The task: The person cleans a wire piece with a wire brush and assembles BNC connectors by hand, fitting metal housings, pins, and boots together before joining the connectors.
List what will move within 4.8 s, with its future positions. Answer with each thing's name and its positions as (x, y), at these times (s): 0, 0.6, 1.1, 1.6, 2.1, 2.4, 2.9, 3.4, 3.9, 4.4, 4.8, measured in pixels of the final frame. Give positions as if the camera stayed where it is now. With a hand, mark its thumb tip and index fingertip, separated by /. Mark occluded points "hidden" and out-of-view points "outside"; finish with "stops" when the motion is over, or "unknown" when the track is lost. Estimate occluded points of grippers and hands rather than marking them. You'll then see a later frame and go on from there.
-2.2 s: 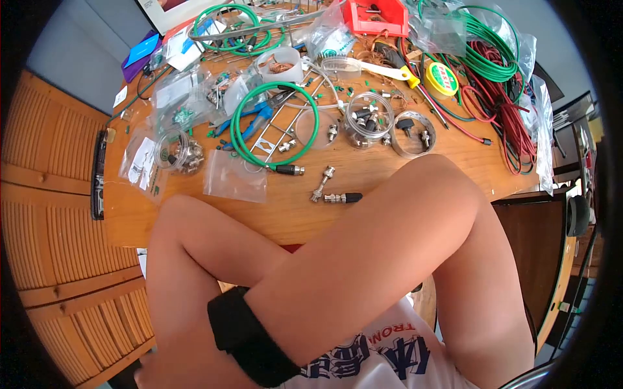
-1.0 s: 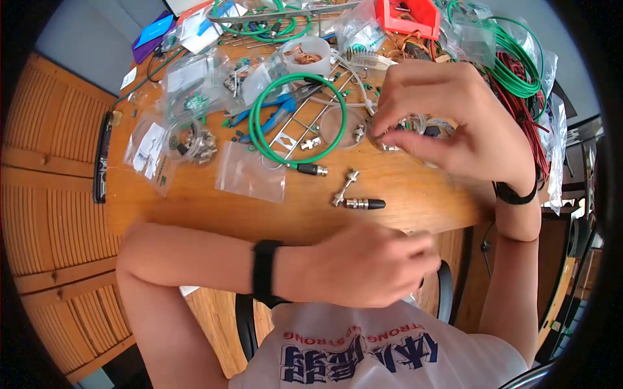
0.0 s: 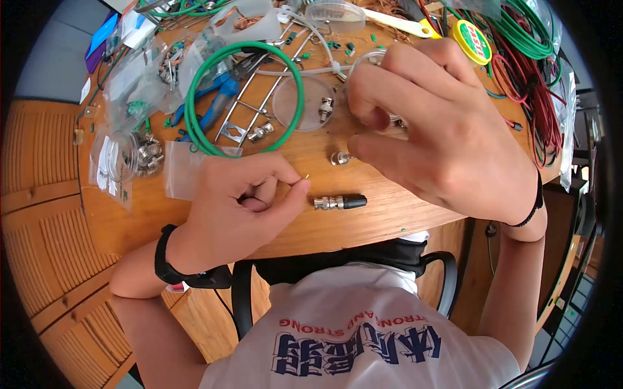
left hand: (297, 186)/(291, 194) (305, 164)/(292, 176) (312, 204)/(299, 190) (89, 215)/(91, 212) (53, 188)/(54, 180) (13, 195)/(12, 183) unknown
right hand: (383, 160)/(376, 140) (391, 159)/(393, 144) (547, 64)/(553, 52) (540, 86)/(546, 74) (540, 83)/(545, 68) unknown

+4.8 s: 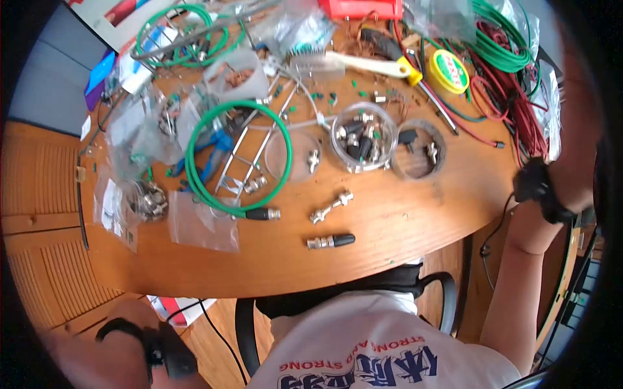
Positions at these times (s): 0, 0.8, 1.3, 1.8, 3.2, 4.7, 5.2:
double-ended silver BNC connector: (331, 207) (329, 207) (342, 194) (343, 191) (367, 202) (373, 224) (363, 231)
BNC connector with black boot: (331, 241) (327, 237) (308, 240) (329, 246) (338, 233) (307, 235) (312, 238)

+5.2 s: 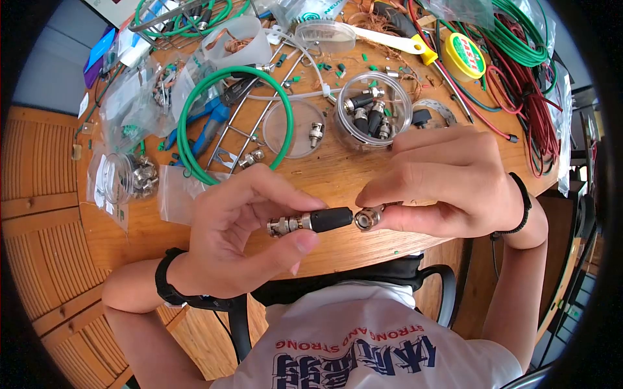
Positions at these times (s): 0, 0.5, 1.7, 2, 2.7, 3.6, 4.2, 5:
double-ended silver BNC connector: (370, 217) (373, 209) (359, 200) (362, 194) (364, 205) (356, 202) (358, 189) (363, 195)
BNC connector with black boot: (311, 222) (315, 219) (312, 202) (305, 198) (324, 199) (338, 175) (335, 172) (332, 158)
left hand: (307, 239)/(303, 204) (310, 239)/(312, 210) (307, 215)/(310, 189) (297, 202)/(303, 179) (312, 228)/(317, 208) (311, 230)/(340, 176) (312, 219)/(338, 192) (312, 234)/(336, 213)
right hand: (374, 225)/(366, 194) (371, 223)/(359, 191) (379, 209)/(367, 183) (380, 201)/(368, 181) (371, 215)/(365, 192) (374, 212)/(362, 189) (373, 203)/(363, 177) (369, 208)/(370, 183)

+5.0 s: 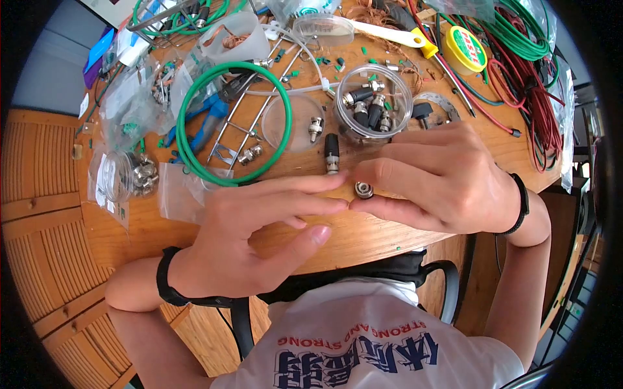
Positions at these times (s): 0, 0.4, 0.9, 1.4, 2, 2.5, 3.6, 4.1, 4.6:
double-ended silver BNC connector: (363, 189) (363, 193) (351, 232) (354, 252) (353, 211) (354, 193) (324, 211) (308, 213) (307, 205)
left hand: (312, 229)/(336, 208) (317, 232)/(344, 193) (326, 244)/(335, 204) (332, 258)/(324, 243) (319, 234)/(316, 225) (312, 224)/(315, 214) (315, 221)/(308, 223) (308, 217)/(285, 228) (309, 211)/(285, 220)
right hand: (370, 203)/(371, 176) (371, 208)/(381, 179) (376, 235)/(382, 214) (369, 268)/(349, 243) (477, 88)/(454, 69) (422, 125)/(401, 112) unknown

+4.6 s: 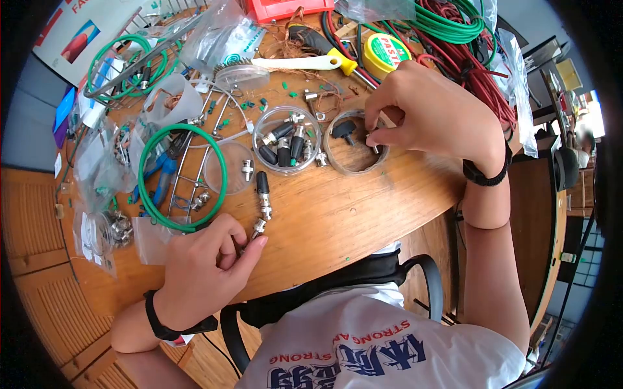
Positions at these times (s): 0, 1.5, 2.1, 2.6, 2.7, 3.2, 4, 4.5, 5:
double-ended silver BNC connector: (253, 236) (270, 257) (270, 254) (270, 255) (269, 253) (267, 240) (264, 250) (261, 249) (266, 252)
small silver BNC plug housing: (374, 144) (366, 142) (323, 232) (306, 245) (305, 242) (308, 222) (306, 233) (305, 239) (304, 233)
left hand: (257, 241)/(236, 252) (271, 263)/(263, 250) (271, 262)/(263, 250) (269, 263)/(259, 254) (268, 261)/(257, 252) (267, 258)/(254, 236) (259, 256)/(257, 244) (264, 251)/(270, 239) (267, 256)/(274, 239)
right hand: (382, 140)/(385, 128) (378, 142)/(370, 129) (320, 235)/(316, 220) (311, 254)/(302, 234) (309, 251)/(303, 231) (307, 239)/(308, 219) (310, 243)/(301, 225) (305, 248)/(294, 234) (305, 246)/(300, 227)

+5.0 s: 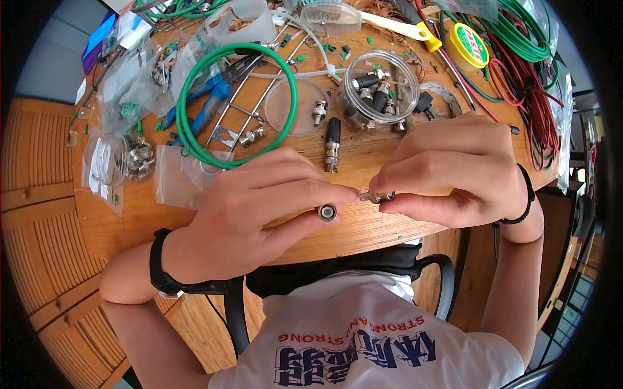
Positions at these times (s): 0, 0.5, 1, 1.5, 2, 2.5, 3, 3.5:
double-ended silver BNC connector: (326, 211) (337, 221) (337, 221) (326, 215) (318, 212) stops
small silver BNC plug housing: (377, 196) (368, 214) (366, 218) (443, 149) (436, 135) stops
left hand: (323, 217)/(342, 197) (328, 238)/(337, 207) (330, 234)/(341, 206) (328, 229)/(351, 197) (327, 226)/(351, 192) (330, 225)/(354, 193) (329, 223)/(353, 194) (327, 218)/(355, 187)
right hand: (384, 211)/(389, 186) (387, 221)/(383, 200) (388, 228)/(382, 213) (450, 168)/(453, 147) (453, 132)/(450, 123) (461, 100)/(457, 93) (454, 72)/(449, 60) (443, 62)/(443, 55)

